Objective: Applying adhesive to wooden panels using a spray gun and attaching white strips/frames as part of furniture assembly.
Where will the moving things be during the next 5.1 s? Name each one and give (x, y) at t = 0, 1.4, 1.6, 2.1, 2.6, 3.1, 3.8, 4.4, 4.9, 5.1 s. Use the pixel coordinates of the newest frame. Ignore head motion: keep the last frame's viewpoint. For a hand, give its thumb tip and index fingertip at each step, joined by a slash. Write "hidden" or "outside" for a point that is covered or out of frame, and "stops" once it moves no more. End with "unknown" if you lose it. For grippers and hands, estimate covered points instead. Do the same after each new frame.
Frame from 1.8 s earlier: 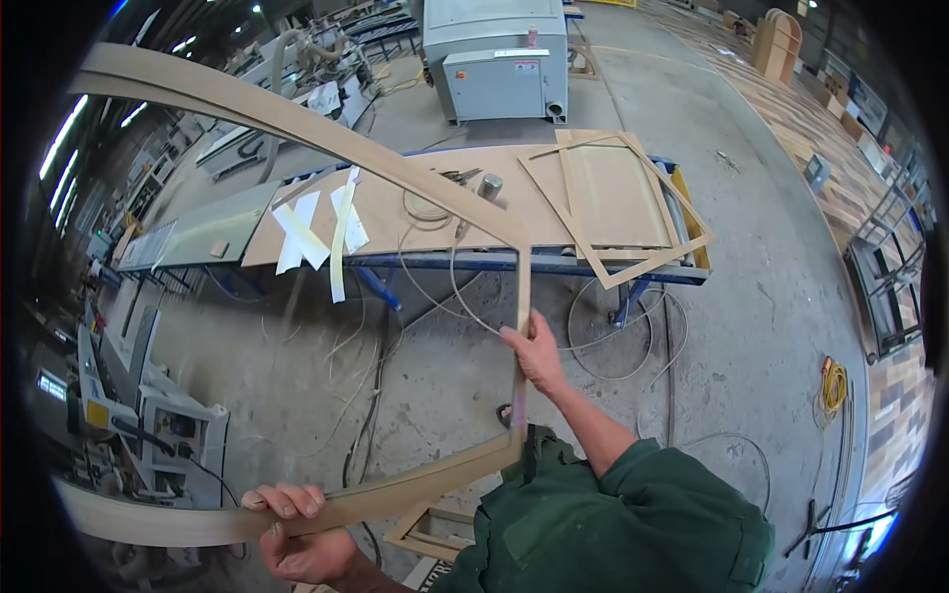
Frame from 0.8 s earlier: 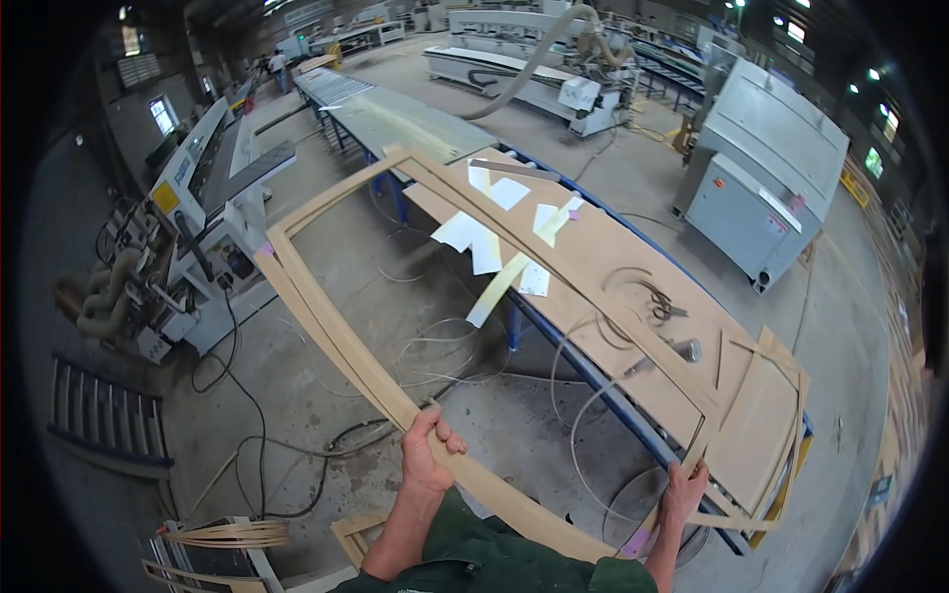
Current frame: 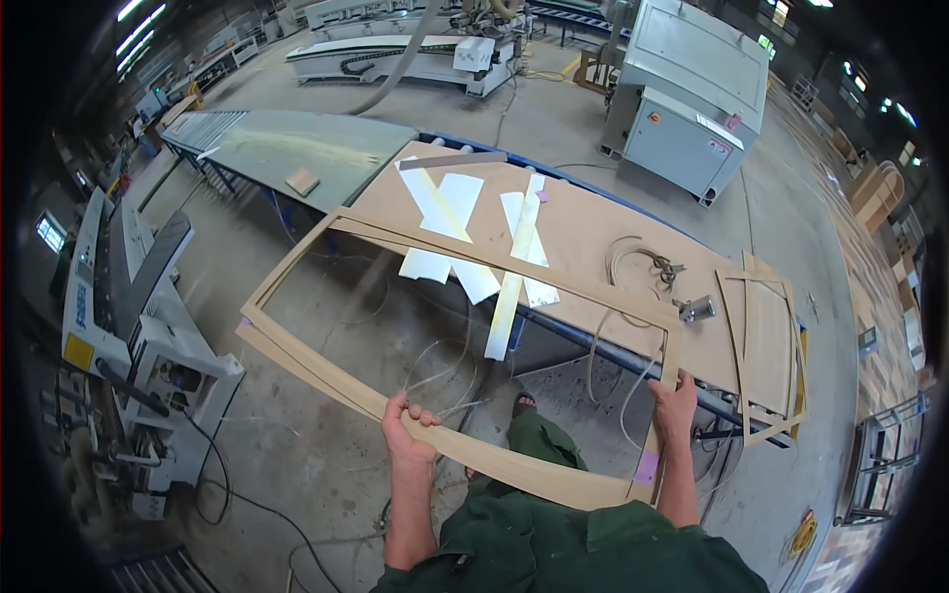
stacked long rectangular wooden frames: (460, 356) (467, 285) (473, 277) (476, 279) (466, 276) (472, 259) stops
long beige edge banding strip: hidden hidden (607, 311) (607, 311) (607, 311) (607, 311) (607, 311) (618, 306) (629, 269) (604, 282)
left hand: (401, 393)/(403, 408) (427, 287)/(424, 303) (437, 286)/(434, 302) (437, 287)/(433, 306) (439, 289)/(434, 305) (454, 272)/(447, 289) (447, 270)/(436, 289) (440, 318)/(436, 326) (571, 291)/(576, 303) (512, 276)/(504, 277)
right hand: (655, 385)/(673, 370) (572, 321)/(599, 327) (570, 313)/(601, 319) (524, 377)/(541, 348) (541, 374)/(545, 364) (564, 348)/(568, 335) (555, 336)/(558, 332) (601, 318)/(603, 324) (661, 285)/(653, 278) (657, 309)/(650, 307)

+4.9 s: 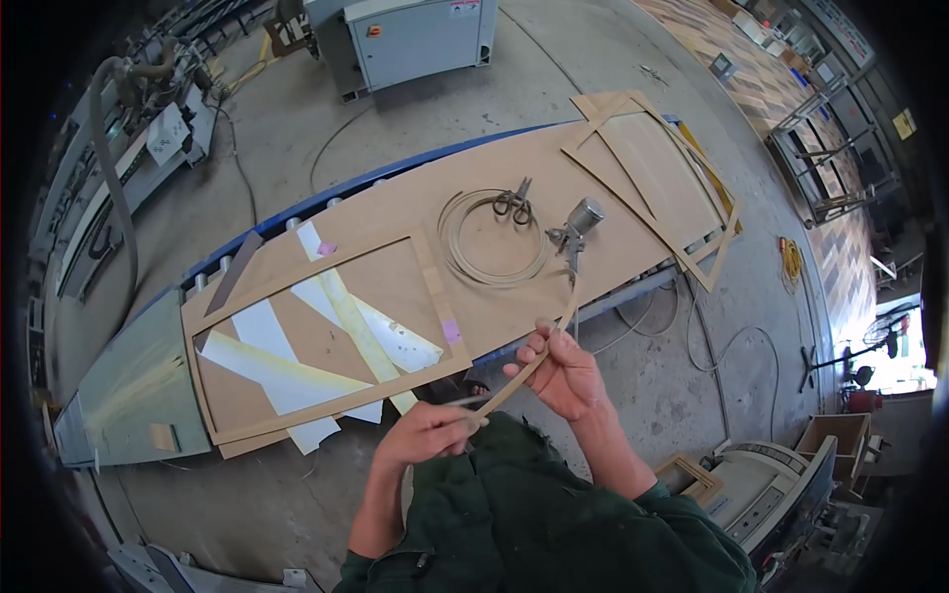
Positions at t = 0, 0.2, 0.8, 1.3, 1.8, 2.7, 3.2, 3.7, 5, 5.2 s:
long beige edge banding strip: (516, 382) (496, 411) (445, 400) (540, 384) (608, 355) (461, 413) (367, 473) (308, 423) (293, 420) (295, 420)
left hand: (468, 431)/(481, 426) (408, 490)/(401, 490) (367, 561)/(356, 539) (353, 541)/(348, 522) (340, 524)/(335, 510) (301, 531)/(293, 526) (351, 495)/(333, 503) (250, 474)/(246, 470) (227, 446)/(223, 438) (228, 447)/(224, 439)
right hand: (558, 329)/(541, 325) (558, 311)/(549, 317) (519, 171)/(517, 163) (701, 141)/(698, 131) (778, 140)/(779, 124) (602, 291)/(615, 285) (430, 446)/(423, 441) (488, 358)/(478, 352) (500, 361)/(497, 358) (504, 363)/(498, 360)

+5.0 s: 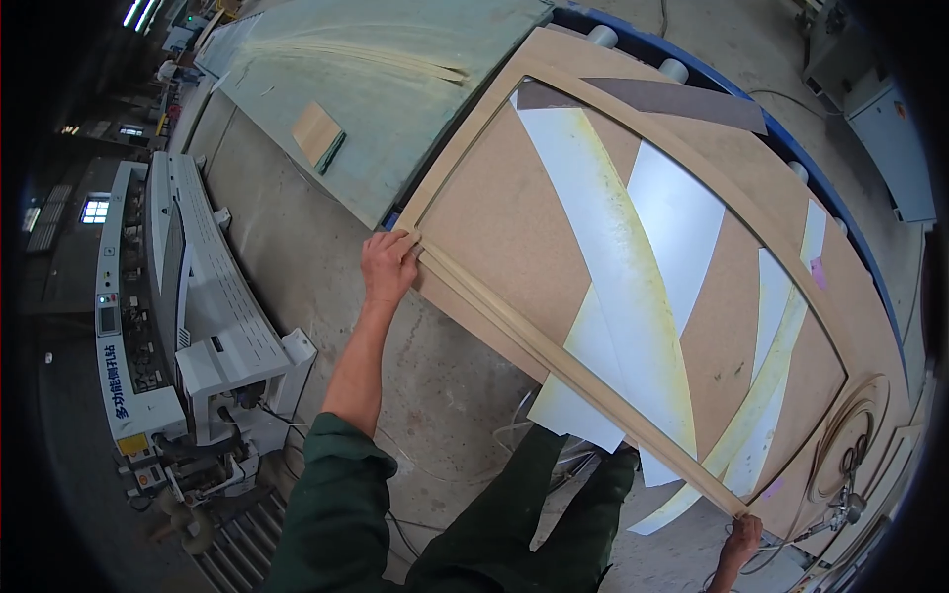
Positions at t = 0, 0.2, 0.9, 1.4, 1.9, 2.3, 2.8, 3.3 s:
long beige edge banding strip: (571, 368) (571, 369) (631, 429) (630, 428) (697, 484) (740, 512) (809, 456) (799, 437)
left hand: (411, 251)/(416, 237) (409, 252)/(415, 237) (388, 227)/(385, 214) (377, 221)/(372, 202) (730, 513)/(744, 506) (727, 513)/(737, 512) (739, 509)/(740, 509) (738, 510)/(736, 515)
right hand: (739, 523)/(742, 520) (737, 525)/(740, 520) (742, 525)/(746, 521) (737, 518)/(744, 509) (733, 520)/(741, 510) (740, 540)/(746, 527) (871, 401)/(871, 404) (847, 359)/(847, 354)

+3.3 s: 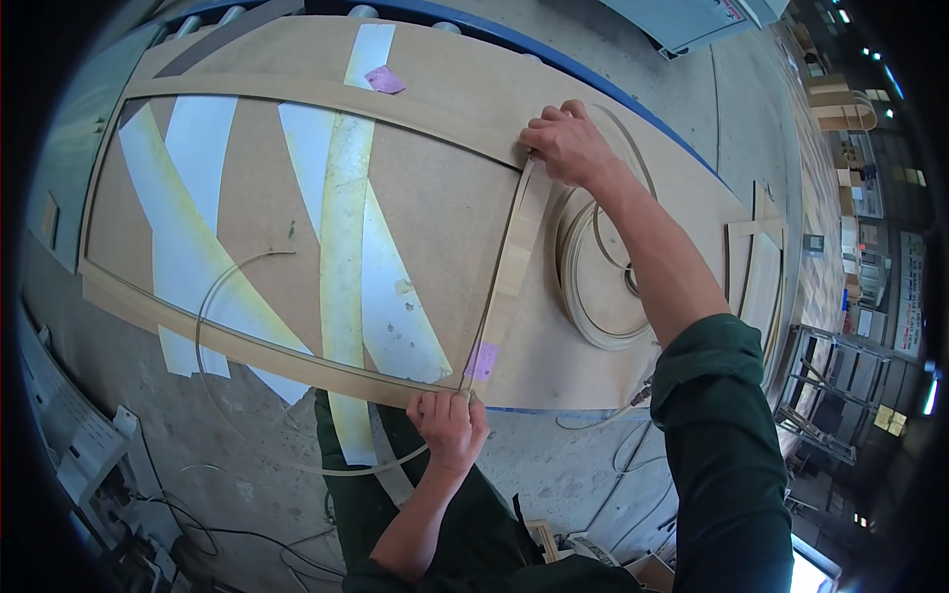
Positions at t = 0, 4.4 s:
right hand: (540, 155)/(535, 149) (714, 376)/(716, 357)

